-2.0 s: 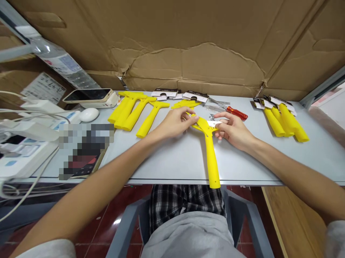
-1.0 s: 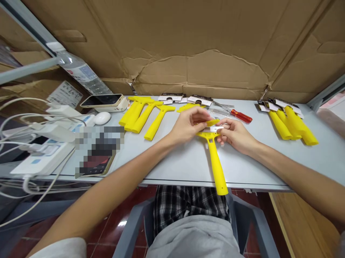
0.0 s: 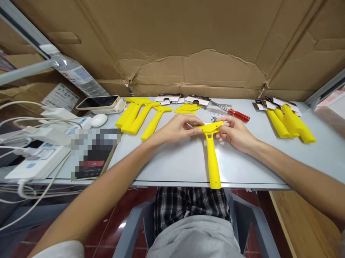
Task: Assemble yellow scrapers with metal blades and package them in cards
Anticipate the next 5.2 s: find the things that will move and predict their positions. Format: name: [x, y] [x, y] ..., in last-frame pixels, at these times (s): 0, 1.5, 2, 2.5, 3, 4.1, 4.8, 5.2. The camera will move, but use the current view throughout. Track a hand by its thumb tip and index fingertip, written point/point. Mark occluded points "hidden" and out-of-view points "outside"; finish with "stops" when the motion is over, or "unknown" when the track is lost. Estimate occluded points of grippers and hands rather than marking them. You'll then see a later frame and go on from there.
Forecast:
left hand: [204, 133]/[205, 128] [201, 126]/[201, 119] [203, 123]/[202, 119] [203, 122]/[202, 119] [203, 124]/[201, 121] [201, 123]/[202, 120] [203, 122]/[201, 127] [205, 123]/[201, 128]
right hand: [215, 130]/[216, 122] [213, 126]/[218, 123] [214, 122]/[218, 123] [215, 125]/[218, 124] [213, 128]/[217, 125] [214, 128]/[216, 123] [216, 128]/[218, 120] [214, 125]/[216, 123]

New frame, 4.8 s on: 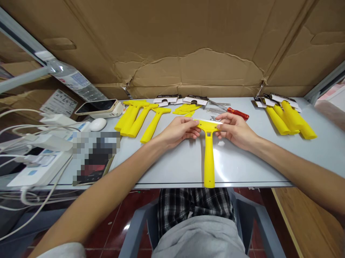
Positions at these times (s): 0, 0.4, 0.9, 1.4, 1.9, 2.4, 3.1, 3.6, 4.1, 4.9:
yellow scraper with metal blade: [209, 150] [206, 152] [198, 144] [202, 152] [205, 154] [213, 160] [212, 156] [209, 153] [205, 147] [199, 133]
small yellow clamp plate: [208, 126] [208, 128] [201, 124] [206, 130] [209, 131] [210, 135] [210, 133] [210, 129] [208, 124] [210, 125]
left hand: [201, 122]/[200, 127] [203, 123]/[200, 128] [194, 120]/[192, 124] [198, 125]/[198, 129] [202, 127]/[201, 131] [209, 129]/[206, 135] [206, 127]/[204, 132] [202, 125]/[201, 129] [203, 123]/[199, 117] [204, 137]/[206, 118]
right hand: [214, 128]/[216, 120] [212, 125]/[215, 123] [220, 127]/[217, 125] [222, 127]/[218, 124] [221, 124]/[218, 125] [207, 131]/[205, 131] [219, 131]/[206, 131] [216, 120]/[215, 121] [212, 125]/[213, 122] [211, 130]/[210, 116]

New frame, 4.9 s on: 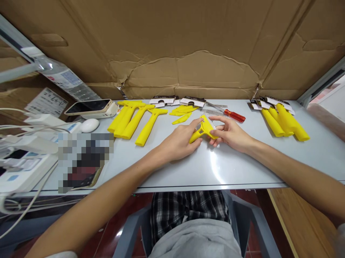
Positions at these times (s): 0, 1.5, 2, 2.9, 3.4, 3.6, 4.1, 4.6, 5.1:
left hand: [201, 139]/[203, 120] [197, 139]/[202, 124] [197, 138]/[203, 124] [197, 138]/[206, 128] [198, 138]/[206, 126] [197, 138]/[205, 127] [197, 139]/[205, 129] [197, 139]/[204, 129] [196, 139]/[202, 124]
right hand: [209, 132]/[207, 118] [210, 127]/[204, 121] [209, 129]/[205, 120] [208, 128]/[205, 121] [210, 125]/[207, 119] [209, 126]/[207, 121] [205, 136]/[208, 122] stops

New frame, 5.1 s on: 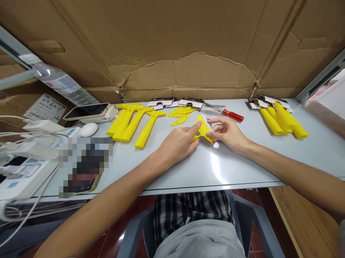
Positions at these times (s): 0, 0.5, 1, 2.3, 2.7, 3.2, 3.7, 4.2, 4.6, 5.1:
yellow scraper with metal blade: [197, 135] [182, 139] [182, 138] [185, 140] [183, 139] [186, 141] [184, 142] [186, 142] [187, 142] [180, 139]
small yellow clamp plate: [204, 128] [197, 119] [196, 117] [197, 118] [197, 118] [199, 120] [198, 120] [199, 120] [199, 121] [192, 116]
left hand: [195, 140]/[201, 125] [197, 132]/[196, 120] [192, 129]/[188, 129] [200, 133]/[191, 134] [197, 131]/[188, 136] [202, 134]/[191, 140] [202, 136]/[193, 137] [203, 137]/[192, 139] [203, 138]/[192, 141] [192, 129]/[182, 133]
right hand: [203, 138]/[206, 124] [216, 112]/[213, 117] [218, 120]/[216, 121] [214, 127]/[212, 127] [212, 125]/[210, 126] [208, 128]/[207, 128] [208, 126]/[207, 126] [207, 127]/[207, 127] [210, 121]/[210, 125] [227, 117]/[227, 114]

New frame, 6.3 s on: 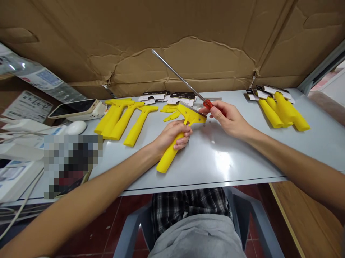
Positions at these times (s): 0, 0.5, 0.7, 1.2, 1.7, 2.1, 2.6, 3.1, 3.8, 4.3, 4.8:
yellow scraper with metal blade: [177, 140] [176, 139] [177, 139] [171, 133] [171, 133] [172, 133] stops
small yellow clamp plate: [191, 115] [191, 114] [191, 116] [179, 109] stops
red-handled screwdriver: [206, 102] [206, 100] [207, 102] [231, 98] [243, 96] [241, 98] [241, 97] [237, 96] [236, 92] stops
left hand: [193, 129]/[186, 131] [194, 129]/[185, 131] [194, 129]/[184, 131] [181, 120]/[174, 121] [181, 122]/[176, 121] [184, 122]/[178, 121] [188, 125]/[180, 123] [187, 125]/[181, 123] stops
right hand: [210, 108]/[202, 110] [209, 106]/[202, 109] [210, 106]/[203, 109] [231, 103]/[239, 96] [245, 103]/[249, 93] [245, 102]/[248, 96] [246, 100]/[249, 90] [250, 99]/[261, 81] [246, 92]/[260, 71] unknown

